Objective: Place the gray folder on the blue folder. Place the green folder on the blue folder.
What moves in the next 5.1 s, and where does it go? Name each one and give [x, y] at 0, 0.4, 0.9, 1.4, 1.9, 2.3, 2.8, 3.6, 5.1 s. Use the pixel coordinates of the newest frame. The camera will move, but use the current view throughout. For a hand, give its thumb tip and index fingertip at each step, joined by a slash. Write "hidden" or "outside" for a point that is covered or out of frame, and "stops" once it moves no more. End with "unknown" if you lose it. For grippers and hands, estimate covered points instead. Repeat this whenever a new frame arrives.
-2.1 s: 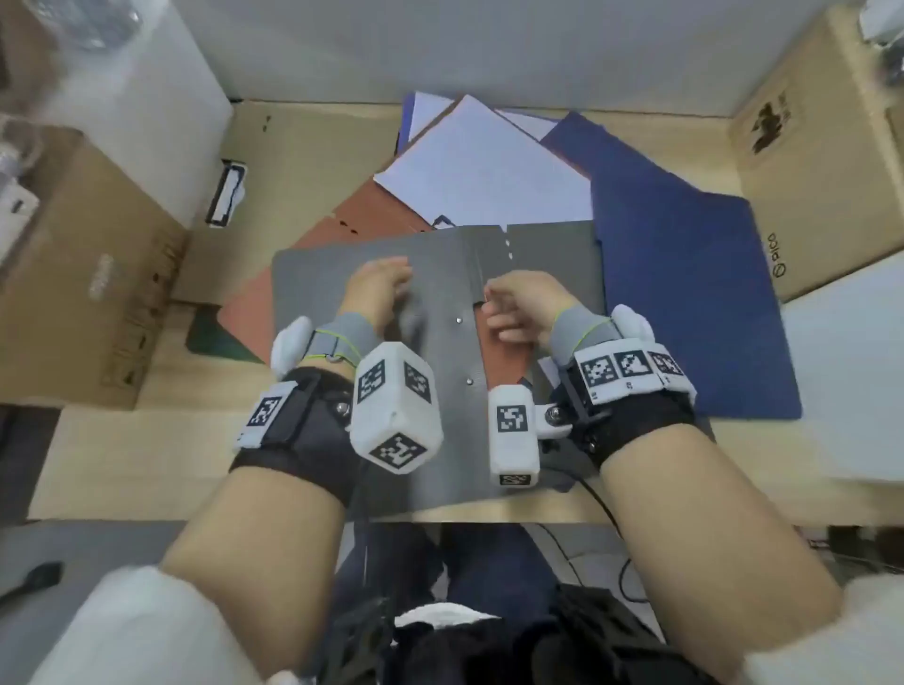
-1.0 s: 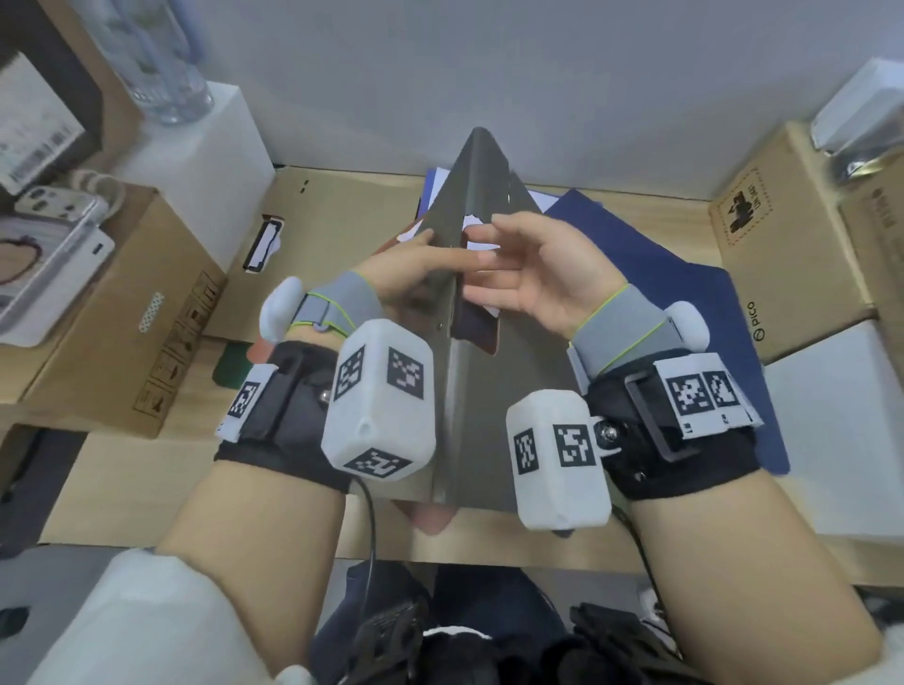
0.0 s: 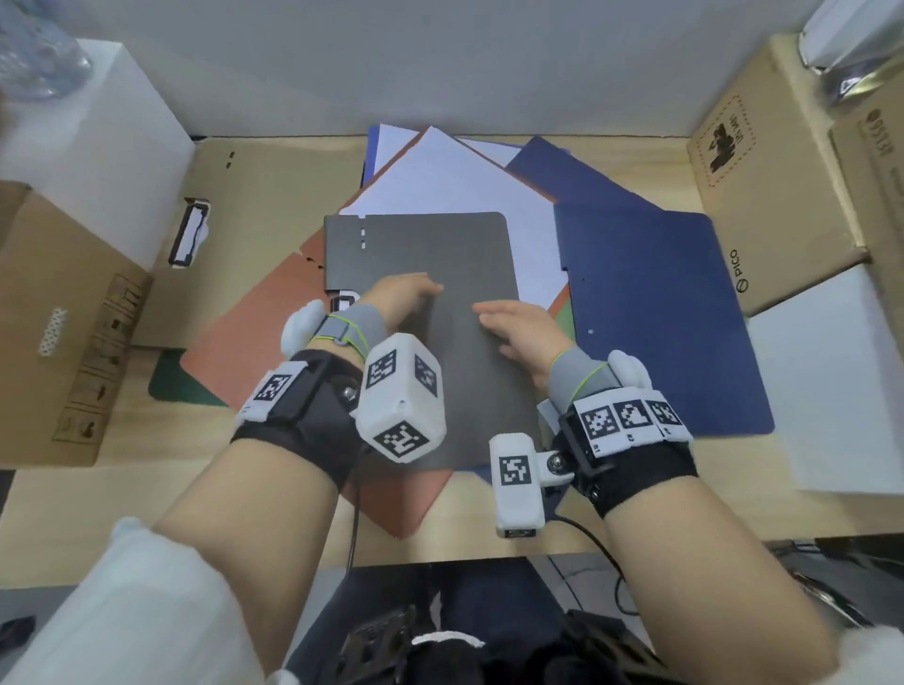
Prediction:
gray folder: [441, 332] [425, 309] [425, 309] [425, 309] [425, 309] [425, 309] [425, 309] hidden hidden
navy blue folder: [658, 314] [658, 314] [673, 296] [692, 285] [583, 175] [481, 131] outside [413, 325] [414, 274]
green folder: [562, 308] [562, 308] [562, 308] [562, 308] [562, 308] [562, 308] [562, 308] [562, 308] [662, 291]
left hand: [442, 287]/[434, 278] [554, 328]/[559, 345] [558, 322]/[566, 356] [599, 321]/[600, 314] [517, 150]/[526, 187] [455, 162]/[467, 107] outside [365, 306]/[302, 278] [526, 366]/[517, 324]
right hand: [482, 318]/[470, 306] [585, 344]/[607, 319] [575, 320]/[591, 304] [574, 298]/[572, 283] [635, 200]/[587, 151] [528, 132]/[503, 101] [526, 179]/[598, 175] [485, 340]/[495, 330] [694, 259]/[695, 224]

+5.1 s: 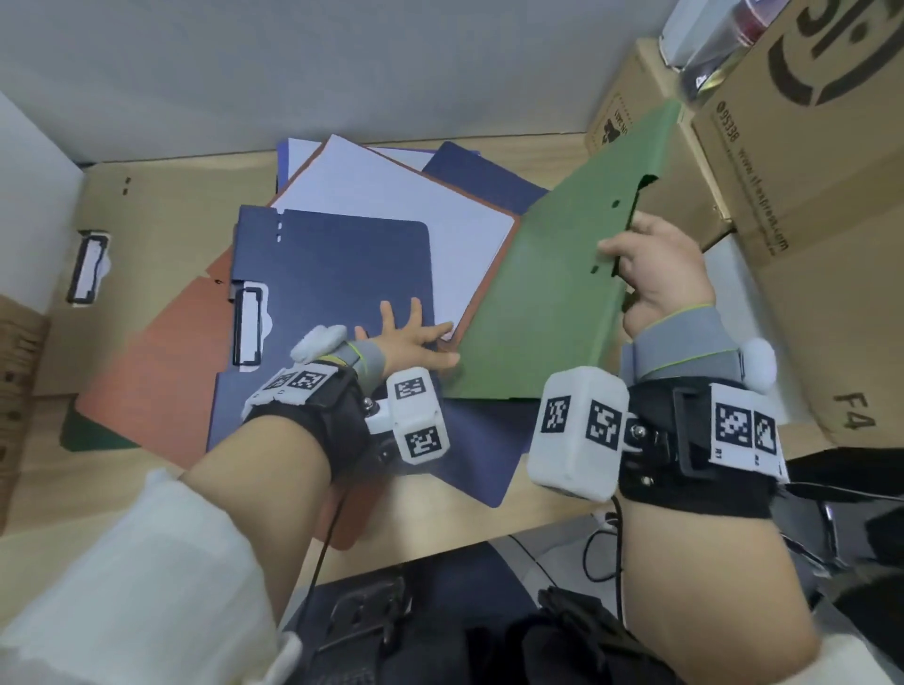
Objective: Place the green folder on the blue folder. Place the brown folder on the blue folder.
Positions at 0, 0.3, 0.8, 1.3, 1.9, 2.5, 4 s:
navy blue folder: [342, 297] [342, 297] [359, 262] [369, 242] [390, 189] [524, 234] hidden
green folder: [565, 275] [449, 302] [333, 339] [320, 346] [483, 323] [594, 330] [571, 336]
brown folder: [167, 360] [167, 360] [167, 360] [167, 360] [167, 360] [167, 360] [272, 324]
left hand: [463, 360]/[451, 322] [458, 196]/[499, 239] [275, 364]/[282, 341] [278, 336]/[258, 348] [422, 315]/[411, 326] [519, 340]/[513, 344] [159, 261]/[59, 285]
right hand: [593, 244]/[590, 213] [435, 246]/[439, 211] [400, 349]/[441, 323] [414, 376]/[435, 350] [548, 342]/[548, 339] [599, 314]/[614, 302] [380, 465]/[314, 351]

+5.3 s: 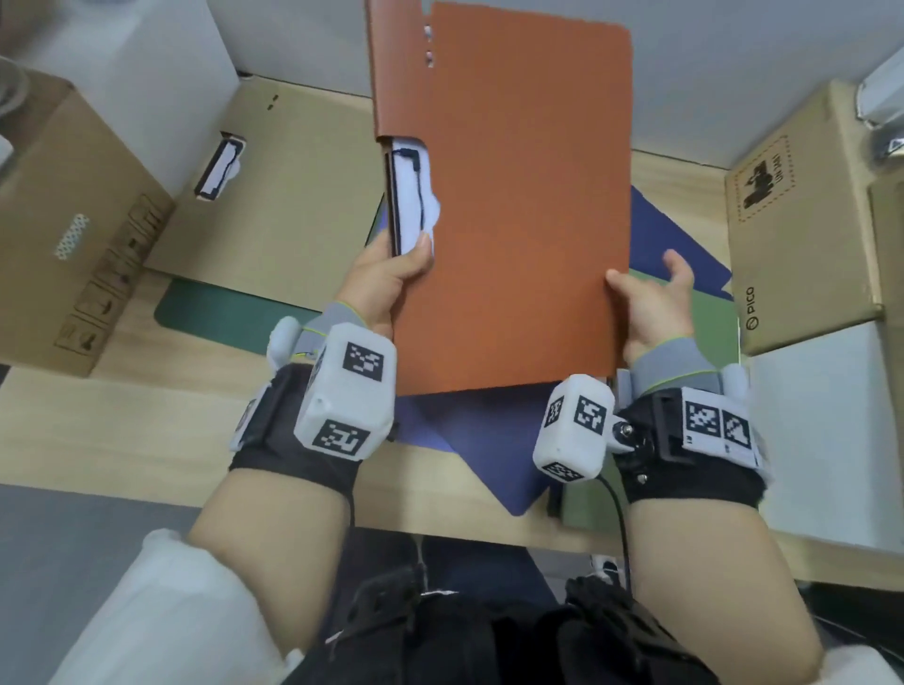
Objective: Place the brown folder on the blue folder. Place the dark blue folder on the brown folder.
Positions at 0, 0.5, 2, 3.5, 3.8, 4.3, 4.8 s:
brown folder: [508, 205] [659, 377] [740, 410] [740, 410] [740, 410] [740, 410] [658, 468]
dark blue folder: [494, 431] [494, 431] [536, 238] [420, 195] [424, 205] [600, 287] [690, 442]
left hand: [430, 238]/[436, 218] [575, 371]/[585, 362] [454, 230]/[452, 231] [454, 137]/[292, 110] [374, 155]/[323, 161] [507, 184]/[506, 171] [614, 426]/[595, 422]
right hand: [605, 274]/[656, 255] [698, 404]/[715, 390] [505, 296]/[536, 265] [492, 211]/[461, 141] [483, 187]/[431, 168] [601, 253]/[647, 202] [682, 436]/[747, 448]

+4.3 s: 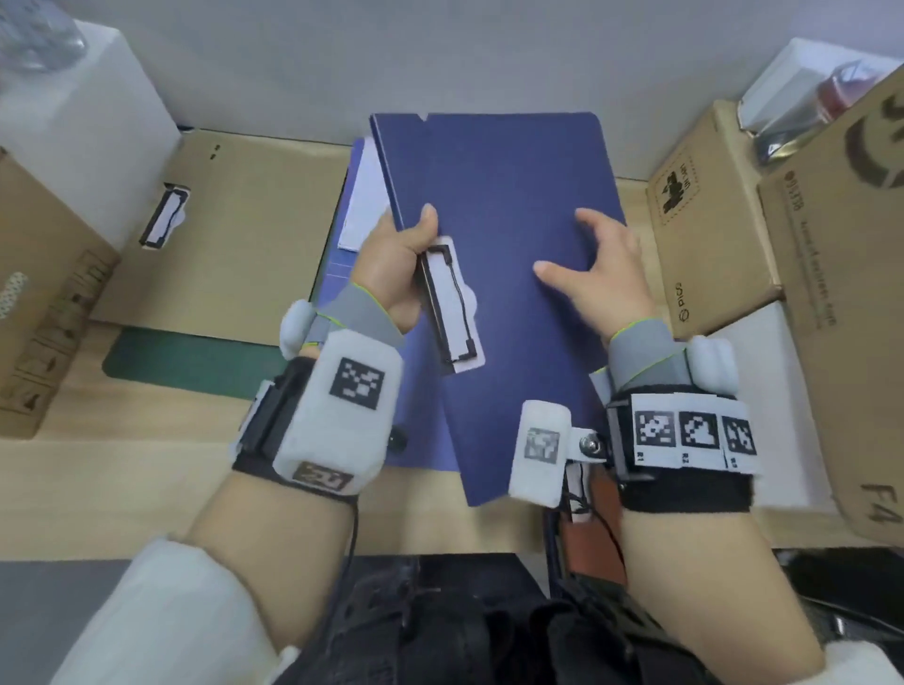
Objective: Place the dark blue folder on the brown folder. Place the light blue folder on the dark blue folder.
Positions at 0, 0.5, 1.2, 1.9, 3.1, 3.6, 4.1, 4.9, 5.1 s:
brown folder: [593, 537] [572, 529] [544, 520] [531, 308] stops
dark blue folder: [508, 290] [632, 430] [620, 383] [624, 361] [557, 355] stops
light blue folder: [353, 254] [353, 254] [353, 254] [353, 254] [401, 296] [414, 288] [374, 286] [345, 311] [414, 298]
left hand: [436, 210]/[434, 198] [569, 425]/[552, 423] [574, 372]/[560, 374] [551, 317]/[530, 329] [355, 378]/[359, 357] [357, 310]/[365, 296] [289, 303]/[306, 308] [265, 337]/[315, 348] [325, 308]/[354, 310]
right hand: [529, 265]/[566, 216] [636, 428]/[697, 432] [609, 355]/[638, 374] [592, 336]/[628, 310] [379, 421]/[388, 336] [433, 449]/[411, 330] [427, 360]/[417, 363] [403, 232]/[408, 229] [506, 250]/[530, 213]

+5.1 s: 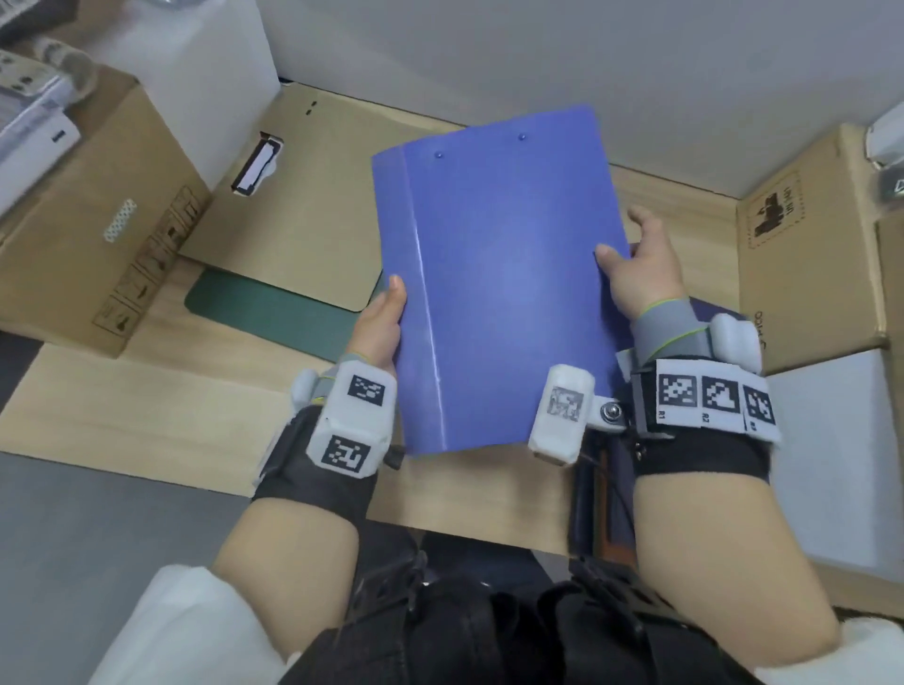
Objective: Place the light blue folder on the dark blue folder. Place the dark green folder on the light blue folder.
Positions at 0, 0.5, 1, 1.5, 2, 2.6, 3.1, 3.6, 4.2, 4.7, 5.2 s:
light blue folder: [506, 282] [676, 394] [699, 391] [673, 382] stops
tan folder: [304, 198] [304, 198] [304, 198] [304, 198] [331, 205] [333, 204] [359, 213] [360, 216] [269, 292] [269, 292] [364, 223]
dark green folder: [268, 314] [268, 314] [268, 314] [268, 314] [403, 276] [417, 242] [430, 262] [492, 248] [365, 237] [404, 255] [389, 263]
left hand: [401, 278]/[426, 285] [628, 371]/[632, 359] [620, 371]/[605, 370] [348, 241]/[355, 234] [282, 266]/[211, 199] [293, 276]/[209, 204] [300, 279]/[233, 222] [326, 297]/[248, 244] [264, 125]/[333, 174] [322, 204]/[309, 187] [330, 220]/[318, 211]
right hand: [595, 247]/[624, 212] [693, 382]/[719, 375] [673, 329]/[695, 315] [423, 260]/[431, 253] [404, 266]/[399, 260] [394, 261]/[396, 253] [411, 253]/[410, 248] [521, 194]/[548, 184] [326, 133]/[336, 126] [402, 235]/[434, 233] [430, 270]/[464, 255]

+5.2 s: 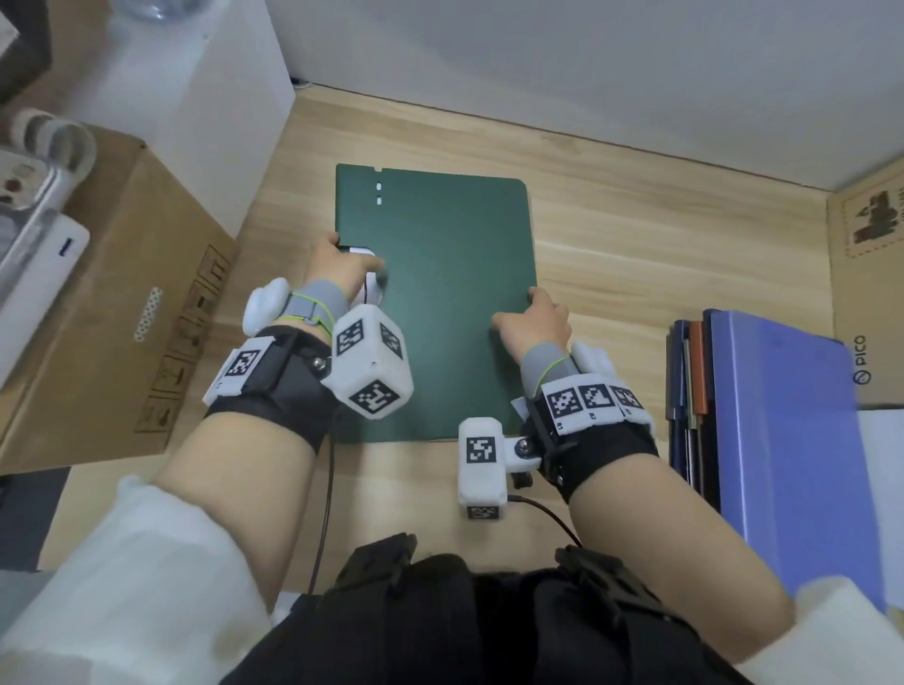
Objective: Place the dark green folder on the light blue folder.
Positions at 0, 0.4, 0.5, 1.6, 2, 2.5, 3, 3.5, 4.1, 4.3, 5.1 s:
brown folder: [696, 367] [696, 367] [696, 367] hidden hidden hidden hidden hidden [867, 178] [851, 190] [836, 199]
light blue folder: [791, 445] [791, 445] [791, 445] [791, 445] outside outside [841, 404] outside outside outside outside
tan folder: [465, 331] [550, 257] [563, 260] hidden hidden [766, 647] [674, 658] outside hidden hidden outside
dark green folder: [438, 294] [439, 330] [443, 330] [770, 458] [783, 469] [743, 467] [675, 461] [677, 425] [781, 369] [799, 417] [795, 396]
left hand: [384, 270]/[363, 252] [386, 275]/[369, 287] [396, 274]/[369, 290] [748, 363]/[721, 383] [802, 413]/[728, 416] [730, 406]/[703, 438] [640, 399]/[636, 448] [643, 383]/[609, 427] [690, 399]/[617, 277] [656, 449]/[612, 331] [631, 476]/[612, 442]
right hand: [500, 319]/[531, 291] [511, 333]/[519, 338] [511, 332]/[520, 337] [813, 429]/[827, 428] [843, 428]/[842, 449] [824, 423]/[793, 449] [776, 407]/[740, 433] [821, 361]/[755, 381] outside outside outside

